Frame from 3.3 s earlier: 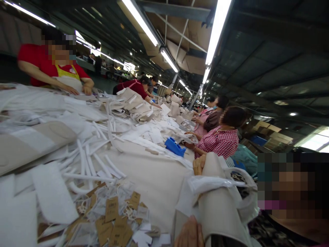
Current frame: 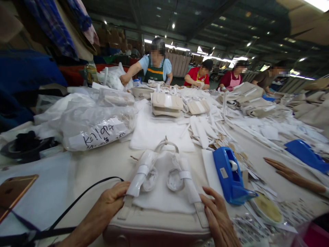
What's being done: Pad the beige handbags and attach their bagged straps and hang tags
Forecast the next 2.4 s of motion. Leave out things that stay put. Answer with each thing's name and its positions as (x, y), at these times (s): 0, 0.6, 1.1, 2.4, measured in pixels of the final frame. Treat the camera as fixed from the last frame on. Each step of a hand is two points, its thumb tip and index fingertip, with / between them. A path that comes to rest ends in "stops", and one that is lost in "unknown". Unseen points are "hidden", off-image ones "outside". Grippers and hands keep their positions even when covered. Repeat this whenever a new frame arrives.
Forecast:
left hand: (131, 199)/(136, 199) (118, 204)/(126, 200) (133, 205)/(127, 204) (144, 180)/(142, 177)
right hand: (207, 209)/(196, 195) (208, 210)/(192, 195) (193, 212)/(193, 213) (186, 183)/(189, 191)

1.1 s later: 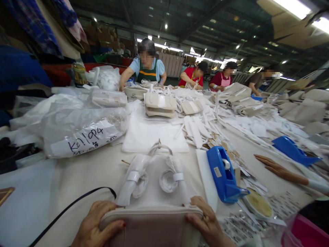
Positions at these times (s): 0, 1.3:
left hand: (123, 214)/(117, 213) (136, 185)/(134, 182)
right hand: (187, 216)/(188, 216) (180, 186)/(183, 193)

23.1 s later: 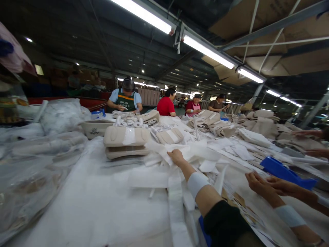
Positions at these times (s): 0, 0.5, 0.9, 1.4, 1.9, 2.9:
right hand: (167, 151)/(169, 151) (165, 160)/(165, 157) outside/(165, 241) outside outside outside

